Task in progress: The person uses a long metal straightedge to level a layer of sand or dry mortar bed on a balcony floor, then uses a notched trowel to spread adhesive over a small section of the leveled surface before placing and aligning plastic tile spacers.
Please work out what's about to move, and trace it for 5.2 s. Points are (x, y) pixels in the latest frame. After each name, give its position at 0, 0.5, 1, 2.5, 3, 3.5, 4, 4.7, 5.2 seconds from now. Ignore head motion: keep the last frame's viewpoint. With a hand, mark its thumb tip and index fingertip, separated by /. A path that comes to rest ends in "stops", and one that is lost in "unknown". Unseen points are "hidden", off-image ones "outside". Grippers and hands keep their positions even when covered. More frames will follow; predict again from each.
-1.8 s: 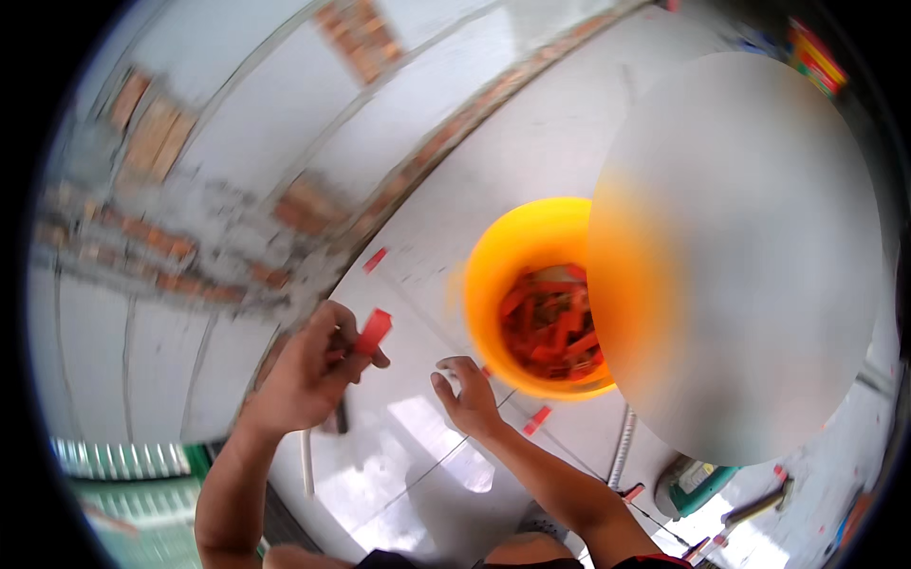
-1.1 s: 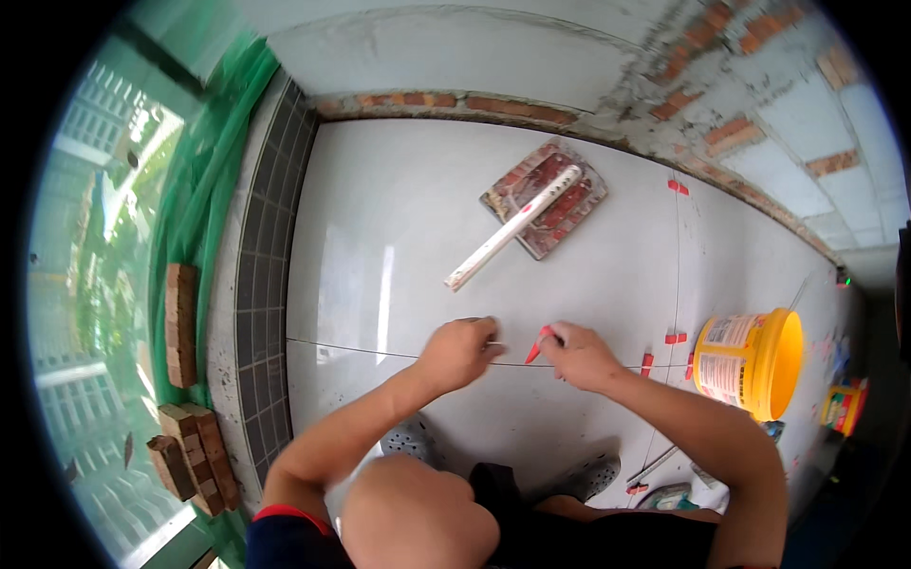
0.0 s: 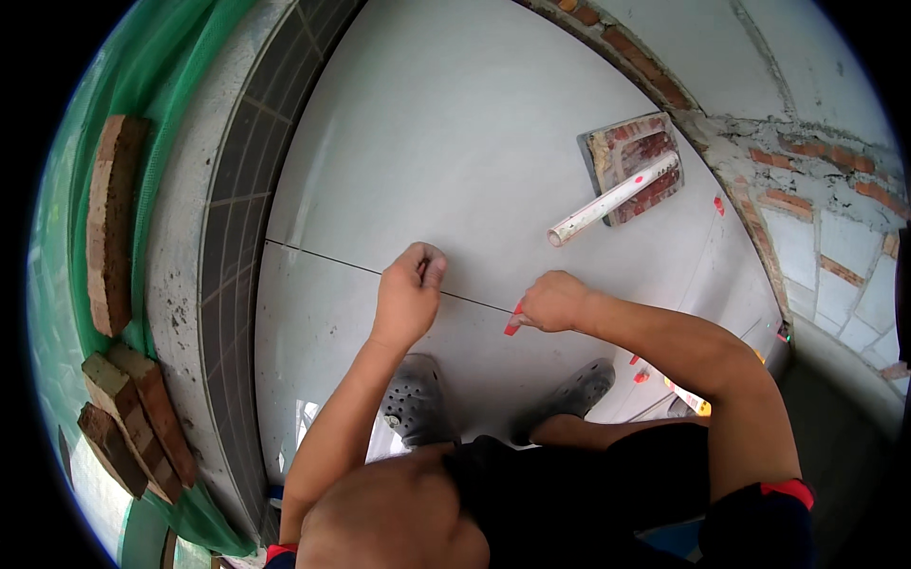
red plastic tile wedge: hidden (382, 306) (315, 230) hidden hidden hidden hidden hidden hidden
left hand: (446, 262)/(441, 265) (342, 285)/(378, 261) (388, 291)/(363, 259) (471, 323)/(496, 286) (458, 335)/(495, 307) (513, 392)/(535, 371) (562, 505)/(561, 495) (548, 520)/(544, 513) (581, 506)/(582, 504)
right hand: (522, 326)/(539, 318) (392, 317)/(395, 301) (340, 221)/(332, 211) (552, 380)/(552, 361) outside outside outside outside outside

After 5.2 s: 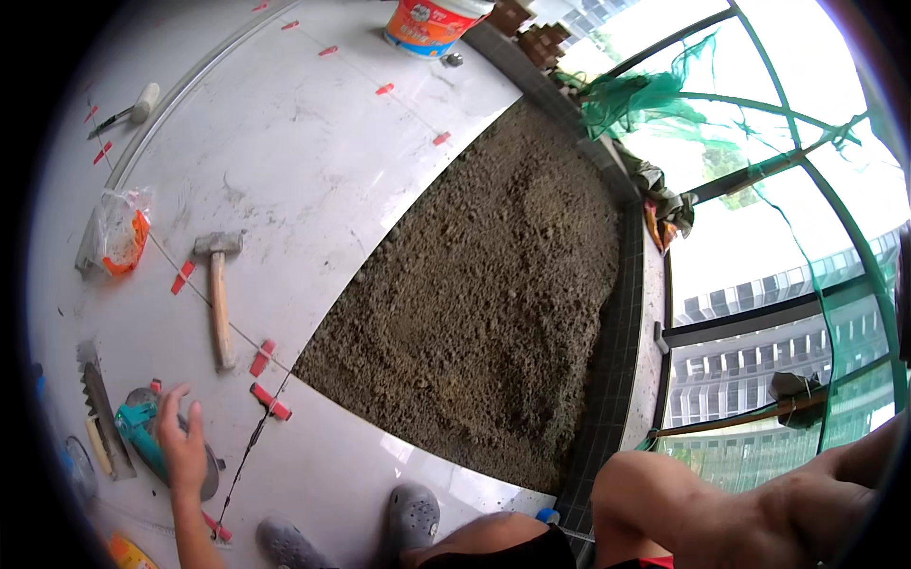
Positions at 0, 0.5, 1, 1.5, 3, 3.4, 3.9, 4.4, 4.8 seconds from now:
long metal straightedge: (168, 102) (168, 102) (168, 102) (168, 102) hidden hidden (480, 103) (706, 191) (775, 229)
blue brush with pale handle: (549, 518) hidden hidden hidden (552, 517) outside outside outside outside
left hand: (194, 408)/(187, 391) (174, 437)/(132, 406) (166, 449)/(123, 426) (93, 337)/(83, 327) (85, 368)/(108, 340) (190, 459)/(211, 337) (506, 344)/(493, 228) (662, 427)/(640, 338) outside
right hand: (794, 470)/(814, 443) (453, 395)/(454, 384) (379, 454)/(376, 450) (389, 463)/(383, 461) (527, 515)/(541, 508) outside (520, 486)/(531, 472) (774, 315)/(733, 267) (751, 500)/(743, 505)

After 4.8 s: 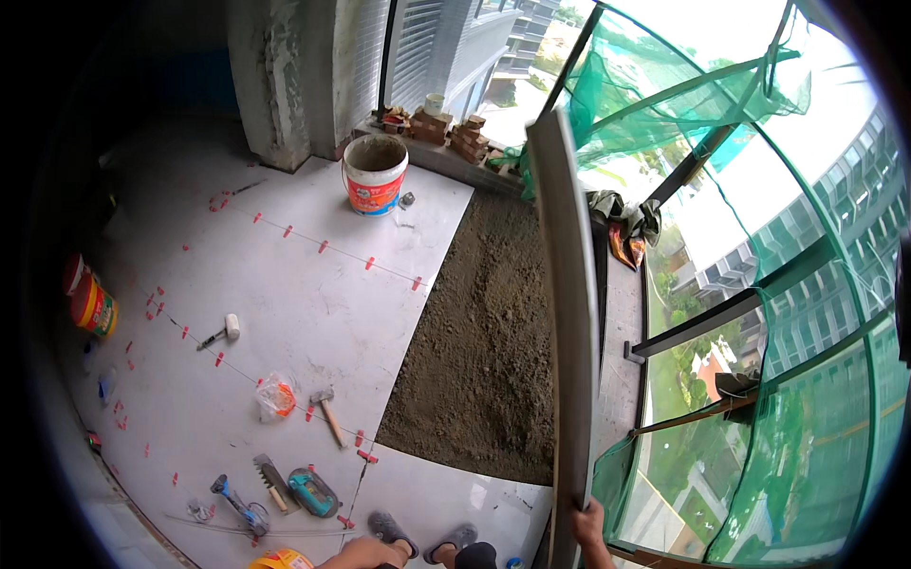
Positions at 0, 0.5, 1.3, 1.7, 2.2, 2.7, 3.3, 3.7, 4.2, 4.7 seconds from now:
long metal straightedge: (574, 327) (555, 493) (466, 400) (393, 321) (355, 253) (364, 288) (379, 321) (360, 364) (340, 388) (341, 403)
left hand: (385, 559)/(376, 542) (346, 453)/(340, 434) (336, 266)/(343, 269) (333, 266)/(343, 272) (284, 277)/(291, 276) (359, 291)/(356, 285) (357, 328)/(371, 326) (328, 360)/(345, 363) (311, 374)/(327, 377) (318, 390)/(336, 395)
right hand: (569, 500)/(570, 502) outside (335, 500)/(338, 526) (260, 352)/(260, 364) (213, 257)/(219, 272) (236, 287)/(242, 295) (249, 323)/(252, 334) (241, 314)/(240, 324) (247, 303)/(244, 313) (256, 301)/(252, 310)

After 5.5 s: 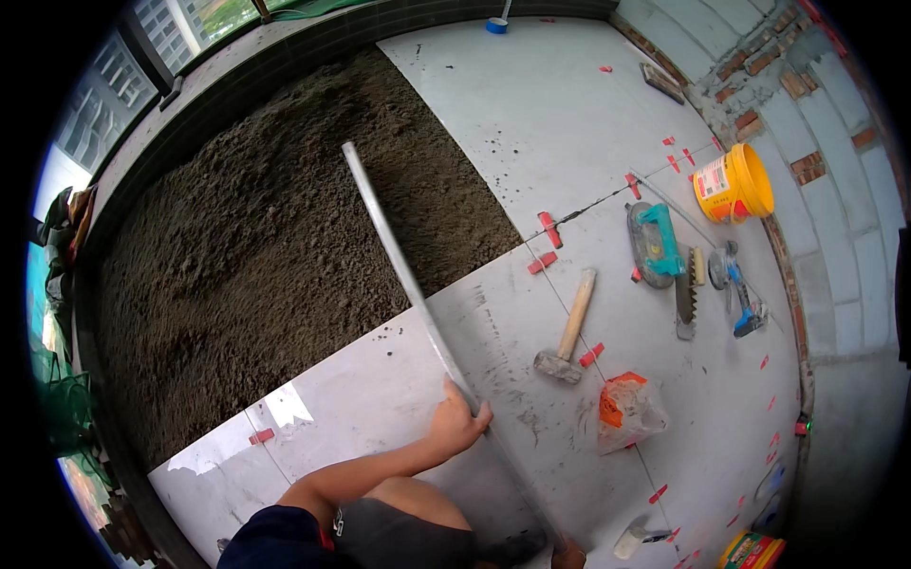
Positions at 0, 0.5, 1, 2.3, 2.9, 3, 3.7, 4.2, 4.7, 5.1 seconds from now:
long metal straightedge: (444, 356) (509, 353) (542, 347) (452, 236) (409, 329) (404, 330) (397, 351) (338, 398) (288, 391) (275, 361)
left hand: (487, 406)/(443, 381) (548, 436)/(511, 405) (566, 418)/(540, 386) (468, 266)/(469, 260) (486, 429)/(490, 418) (474, 421)/(477, 410) (433, 399)/(429, 393) (375, 435)/(373, 423) (292, 398)/(292, 387) (273, 361)/(275, 353)
right hand: (550, 547)/(559, 543) (546, 553)/(553, 552) (548, 552)/(555, 552) (515, 433)/(528, 418) (580, 510)/(584, 496) (581, 515)/(586, 500) (594, 511)/(595, 496) (598, 493)/(595, 470) (541, 464)/(536, 442) (519, 465)/(519, 441)

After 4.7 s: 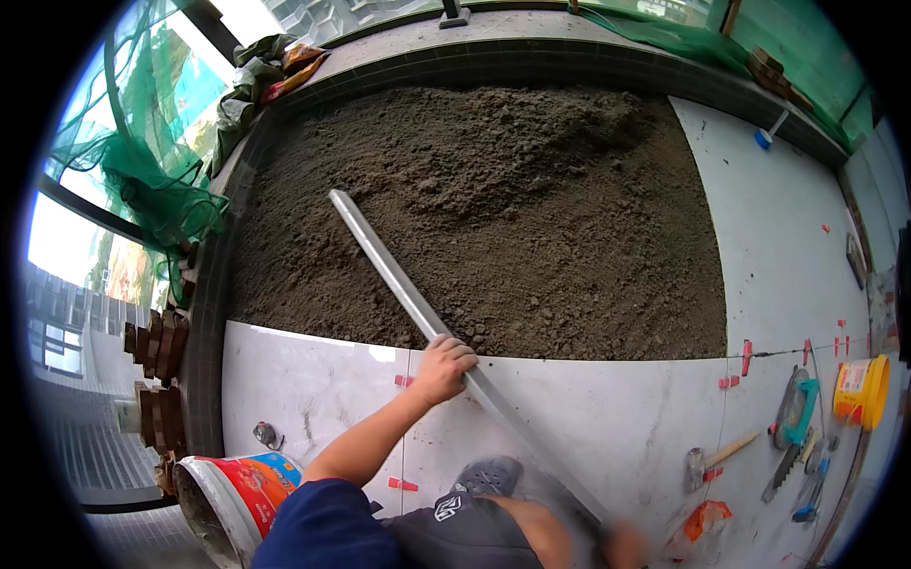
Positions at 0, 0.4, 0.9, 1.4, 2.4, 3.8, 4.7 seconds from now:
long metal straightedge: (455, 358) (474, 331) (627, 329) (627, 317) (592, 317) (650, 294) (583, 260)
left hand: (465, 370)/(475, 362) (480, 332)/(488, 327) (635, 347)/(640, 346) (635, 296)/(639, 298) (581, 324)/(597, 291) (566, 407)/(585, 357) (480, 488)/(486, 451)
right hand: (608, 537)/(617, 517) (602, 528)/(614, 509) (607, 568)/(616, 558) (560, 544)/(573, 536) (541, 530)/(560, 511) (665, 275)/(671, 276) (584, 247)/(602, 241)

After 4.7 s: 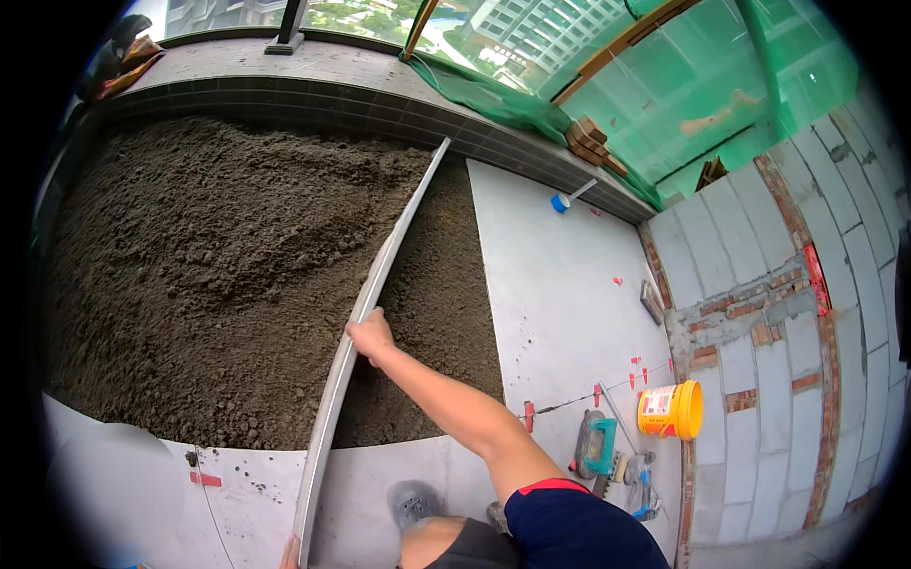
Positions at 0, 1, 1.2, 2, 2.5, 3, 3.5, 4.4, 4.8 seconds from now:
long metal straightedge: (352, 341) (214, 387) (301, 396) (178, 364) (289, 402) (215, 358) (256, 392) (237, 387) (168, 365)
left hand: outside/(296, 537) outside outside outside outside outside outside outside outside
right hand: (353, 325)/(372, 316) (204, 372)/(212, 359) (291, 393)/(300, 380) (170, 366)/(182, 356) (288, 396)/(299, 388) (210, 366)/(220, 353) (241, 391)/(262, 368) (232, 366)/(251, 344) (168, 364)/(186, 330)

